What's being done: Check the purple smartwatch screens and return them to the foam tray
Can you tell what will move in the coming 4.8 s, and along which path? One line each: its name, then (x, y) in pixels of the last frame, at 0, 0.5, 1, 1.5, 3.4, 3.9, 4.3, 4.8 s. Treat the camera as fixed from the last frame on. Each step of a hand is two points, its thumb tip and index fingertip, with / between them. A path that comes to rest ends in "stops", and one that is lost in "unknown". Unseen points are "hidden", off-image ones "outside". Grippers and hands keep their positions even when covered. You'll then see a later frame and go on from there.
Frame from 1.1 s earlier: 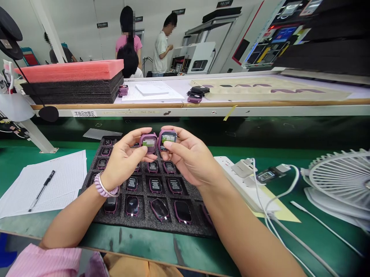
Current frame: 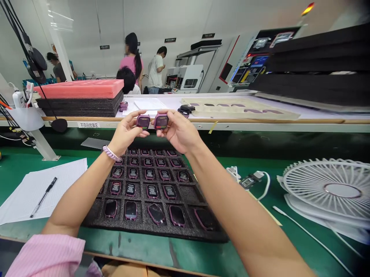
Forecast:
purple smartwatch: (143, 122) (147, 107) (145, 107) (143, 120) hidden (54, 166) (108, 186) (92, 208)
purple smartwatch: (161, 122) (165, 106) (165, 106) (164, 119) hidden (205, 168) (173, 181) (194, 193)
left hand: (145, 131)/(145, 112) (153, 118)/(149, 95) (155, 117)/(148, 95) (152, 132)/(145, 108) unknown
right hand: (166, 112)/(158, 113) (166, 116)/(162, 96) (166, 117)/(163, 95) (165, 134)/(159, 109) unknown

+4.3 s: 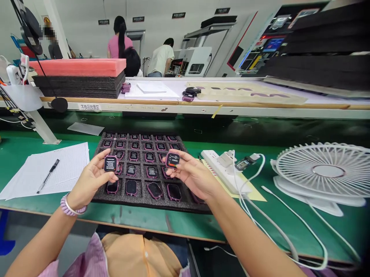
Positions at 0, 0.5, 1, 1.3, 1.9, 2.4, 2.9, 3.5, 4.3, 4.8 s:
purple smartwatch: (110, 164) (95, 186) hidden hidden hidden hidden hidden hidden hidden hidden
purple smartwatch: (173, 160) (191, 172) (187, 175) (187, 175) hidden hidden hidden hidden hidden hidden
purple smartwatch: (112, 187) (112, 187) (112, 187) (115, 188) (114, 148) (131, 120) (131, 125) (135, 125) hidden hidden
purple smartwatch: (131, 188) (131, 188) (131, 188) (130, 187) (149, 152) (158, 118) (153, 125) (156, 125) (166, 123) (164, 123)
left hand: (119, 171)/(111, 150) (93, 190)/(95, 178) (115, 185)/(107, 184) (116, 190)/(114, 184) (125, 144)/(124, 143) (139, 124)/(136, 115) (139, 129)/(133, 119) (141, 130)/(136, 121) unknown
right hand: (171, 164)/(168, 152) (186, 176)/(186, 166) (139, 190)/(140, 187) (132, 189)/(133, 184) (146, 147)/(149, 149) (160, 119)/(154, 114) (155, 128)/(149, 124) (157, 128)/(153, 118) (160, 126)/(159, 115) (156, 127)/(157, 116)

